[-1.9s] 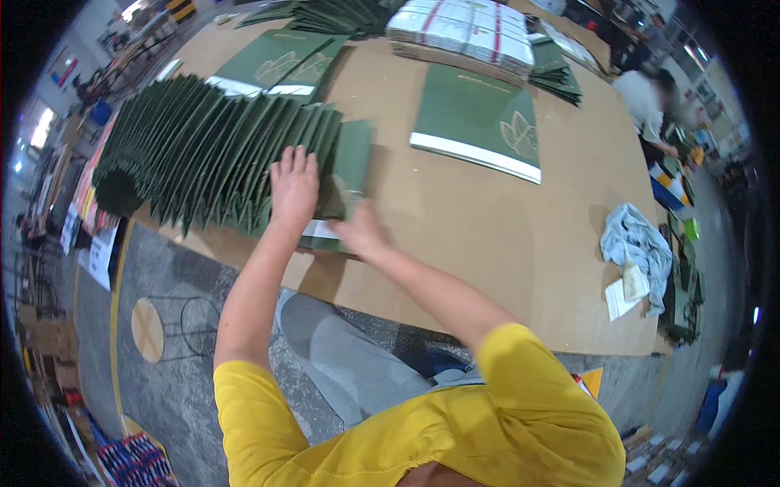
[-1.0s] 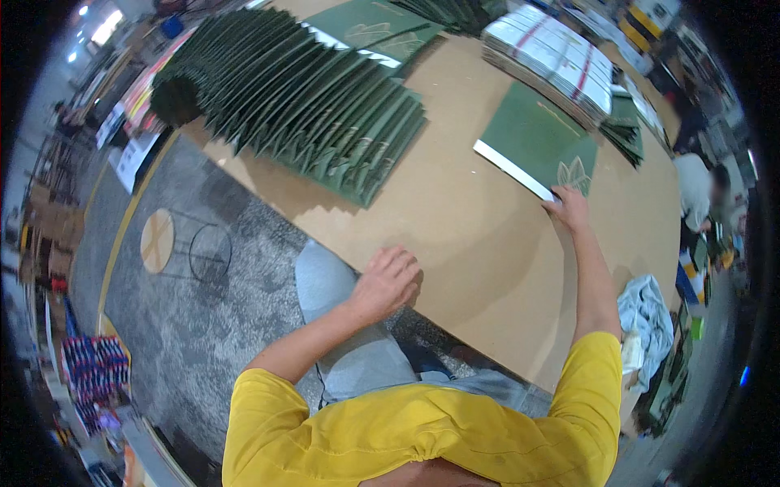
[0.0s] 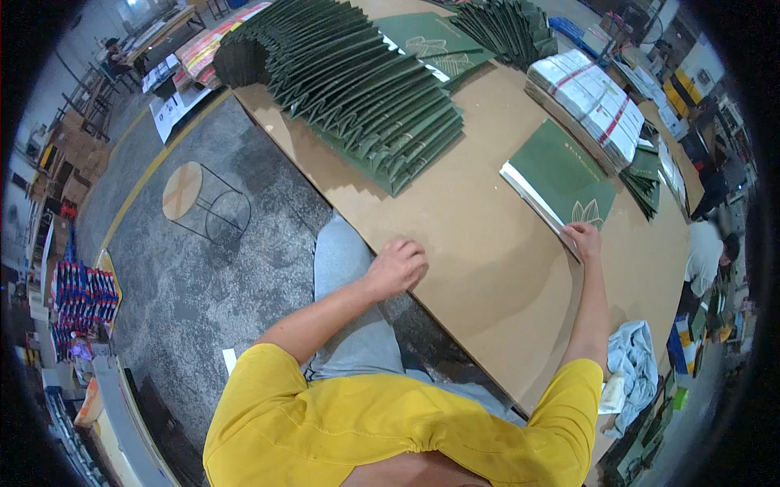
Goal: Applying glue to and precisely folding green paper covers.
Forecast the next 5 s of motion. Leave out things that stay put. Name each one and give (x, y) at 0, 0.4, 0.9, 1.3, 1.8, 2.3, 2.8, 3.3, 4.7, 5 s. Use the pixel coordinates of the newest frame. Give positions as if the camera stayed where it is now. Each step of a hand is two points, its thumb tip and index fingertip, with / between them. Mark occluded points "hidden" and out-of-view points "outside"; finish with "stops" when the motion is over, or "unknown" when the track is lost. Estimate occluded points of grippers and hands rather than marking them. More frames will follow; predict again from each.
green paper bag with gold leaf print: (561, 185) (611, 171) (682, 207) (684, 227) (521, 305) (510, 335) (505, 328) (522, 334) (501, 310) (468, 281)
green paper bag with gold leaf print: hidden (569, 185) (604, 205) (567, 188) stops
left hand: (419, 271)/(425, 262) (417, 265)/(422, 258) (489, 290)/(492, 273) (563, 243)/(551, 243) (482, 205)/(484, 199) (515, 257)/(516, 241) (512, 230)/(507, 223) (536, 228)/(535, 227) (514, 194)/(515, 207) (473, 182)/(469, 185)
right hand: (569, 226)/(570, 225) (616, 213)/(616, 210) (670, 251)/(666, 245) (679, 290)/(677, 283) (527, 368)/(527, 364) (499, 392)/(501, 389) (495, 393)/(500, 382) (517, 389)/(541, 372) (543, 337)/(579, 311) (489, 314)/(532, 292)

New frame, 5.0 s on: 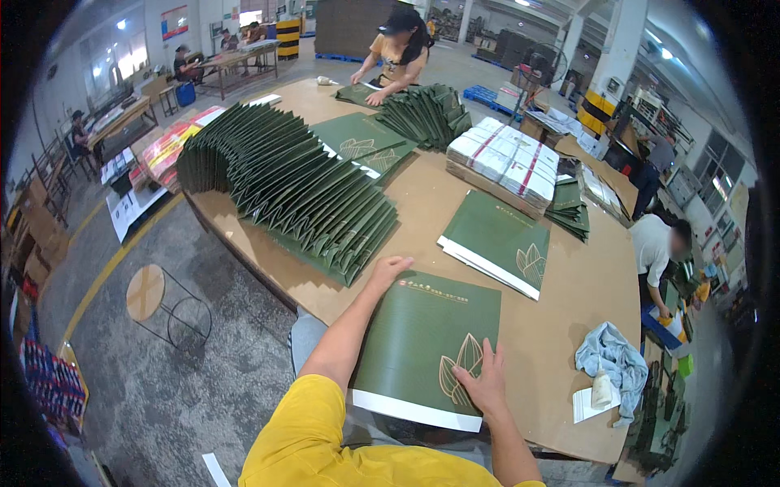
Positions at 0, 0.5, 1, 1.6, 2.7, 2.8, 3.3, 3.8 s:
green paper bag with gold leaf print: (427, 347) (468, 353) (436, 364) (457, 365) (459, 357) (456, 361) (461, 366) (468, 351)
left hand: (413, 263)/(410, 267) (431, 261)/(440, 270) (417, 296)/(409, 283) (447, 343)/(438, 311) (437, 311)/(436, 296) (444, 316)/(454, 296) (462, 322)/(453, 289) (413, 350)/(410, 335)
right hand: (454, 371)/(488, 341) (489, 378)/(525, 340) (453, 385)/(482, 349) (494, 356)/(528, 331) (514, 333)/(531, 329) (504, 335)/(525, 325) (482, 365)/(512, 345) (471, 388)/(504, 370)

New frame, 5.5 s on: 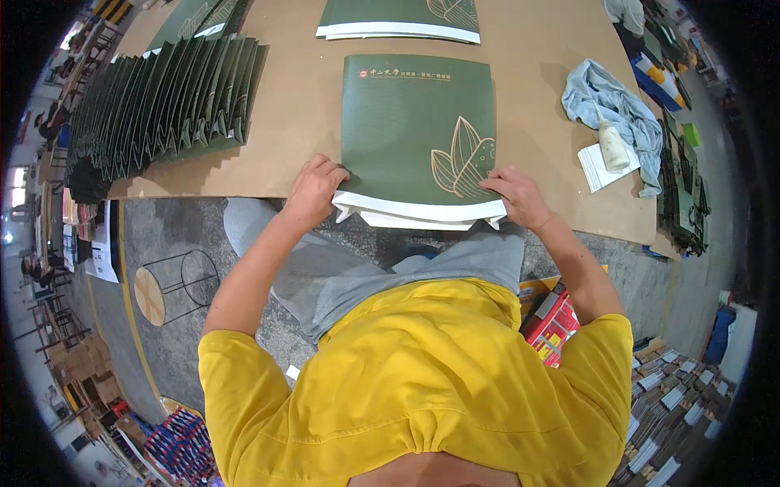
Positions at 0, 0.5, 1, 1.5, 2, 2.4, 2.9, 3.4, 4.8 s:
green paper bag with gold leaf print: (418, 136) (418, 117) (420, 113) (417, 115) (415, 127) (418, 123) (416, 122) (409, 132) (413, 131)
left hand: (332, 188)/(344, 176) (335, 175)/(337, 163) (337, 174)/(342, 166) (333, 161)/(342, 162) (358, 173)/(351, 170) (352, 170)/(347, 163) (482, 183)/(478, 179) (466, 163)/(461, 168) (353, 163)/(353, 148)
right hand: (499, 191)/(485, 183) (501, 171)/(489, 170) (373, 162)/(376, 163) (362, 180)/(357, 174) (384, 206)/(378, 200) (500, 181)/(496, 186) (501, 165)/(491, 174) (477, 156)/(472, 156) (484, 153)/(479, 144)

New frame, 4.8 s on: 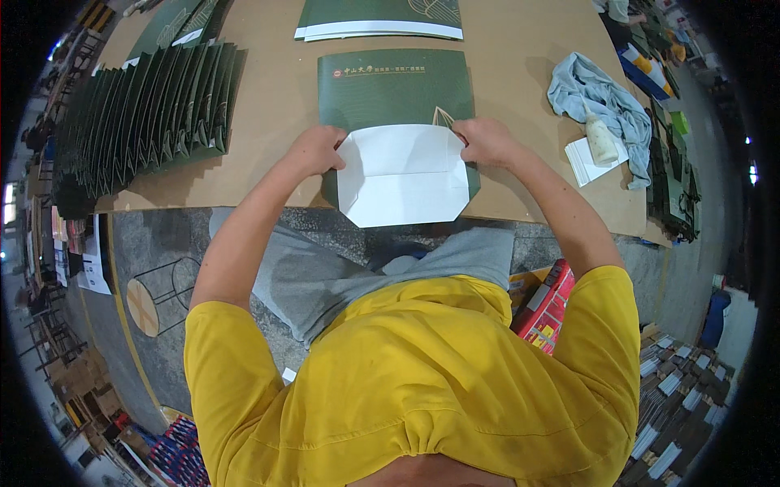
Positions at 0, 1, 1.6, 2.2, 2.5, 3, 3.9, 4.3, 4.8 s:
green paper bag with gold leaf print: (397, 130) (398, 130) (396, 123) (404, 119) (397, 122) (405, 115) (405, 106) (404, 107) (405, 117)
white squeeze glue bottle: (601, 141) (601, 141) (601, 141) (601, 141) (601, 141) (616, 143) (368, 152) (374, 151) (539, 150)
left hand: (337, 165)/(337, 150) (349, 225)/(359, 187) (355, 198)/(359, 184) (377, 173)/(369, 135) (347, 172)/(349, 143) (347, 152)/(342, 149) (355, 150)/(352, 146) (354, 150)/(351, 147) (346, 152)/(344, 148)
right hand: (470, 150)/(465, 141) (457, 215)/(452, 179) (457, 187)/(451, 172) (386, 175)/(404, 133) (495, 142)/(520, 117) (619, 153)/(620, 148) (392, 155)/(386, 121) (395, 156)/(393, 123) (535, 156)/(564, 135)

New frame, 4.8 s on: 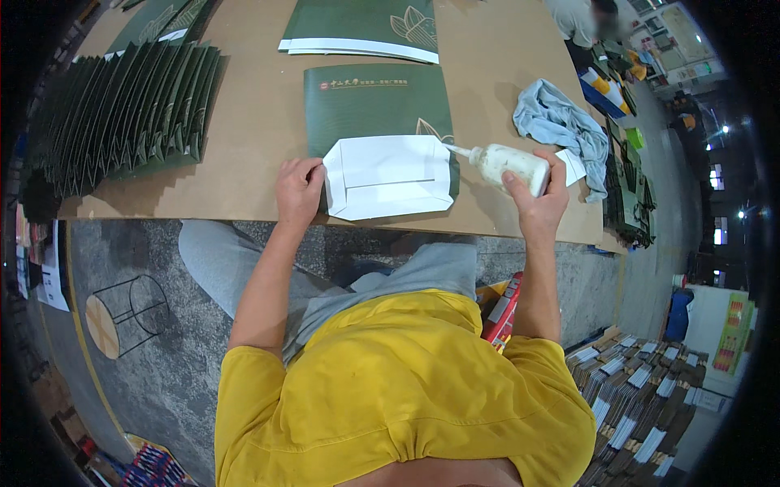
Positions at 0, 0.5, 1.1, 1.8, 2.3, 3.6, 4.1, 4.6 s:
green paper bag with gold leaf print: (380, 136) (385, 139) (376, 138) (376, 140) (383, 141) (392, 147) (397, 144) (391, 137)
white squeeze glue bottle: (512, 168) (497, 178) (394, 203) (387, 215) (425, 219) (504, 213) (504, 223) (574, 175)
left hand: (321, 168)/(319, 164) (319, 169)/(317, 163) (326, 211)/(328, 183) (324, 212)/(331, 184) (320, 211)/(326, 184) (311, 212)/(318, 184) (311, 208)/(317, 181) (287, 205)/(305, 184)
right hand: (506, 174)/(532, 155) (493, 183)/(518, 163) (400, 205)/(412, 165) (391, 218)/(398, 184) (423, 222)/(435, 190) (498, 214)/(518, 193) (500, 223)/(520, 200) (574, 175)/(582, 179)

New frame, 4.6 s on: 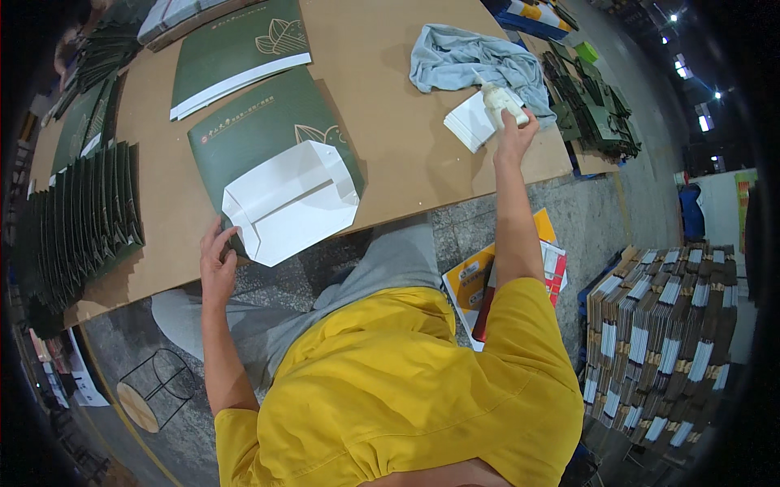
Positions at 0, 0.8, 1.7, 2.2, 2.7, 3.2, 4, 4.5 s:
green paper bag with gold leaf print: (275, 158) (276, 164) (273, 169) (272, 164) (254, 160) (138, 176) (144, 187) (144, 187)
white squeeze glue bottle: (503, 107) (484, 98) stops
left hand: (227, 254)/(233, 229) (230, 227)/(228, 205) (265, 255)/(248, 231) (270, 227)/(249, 220) (145, 202)/(130, 188) (124, 199)/(117, 193) (152, 254)/(143, 244) (210, 254)/(205, 244)
right hand: (506, 108)/(521, 108) (358, 153)/(347, 142) (362, 216)/(356, 179) (344, 185)/(362, 151) (323, 177)/(341, 142) (148, 224)/(158, 196) (269, 51)/(276, 52) (260, 69)/(265, 64)

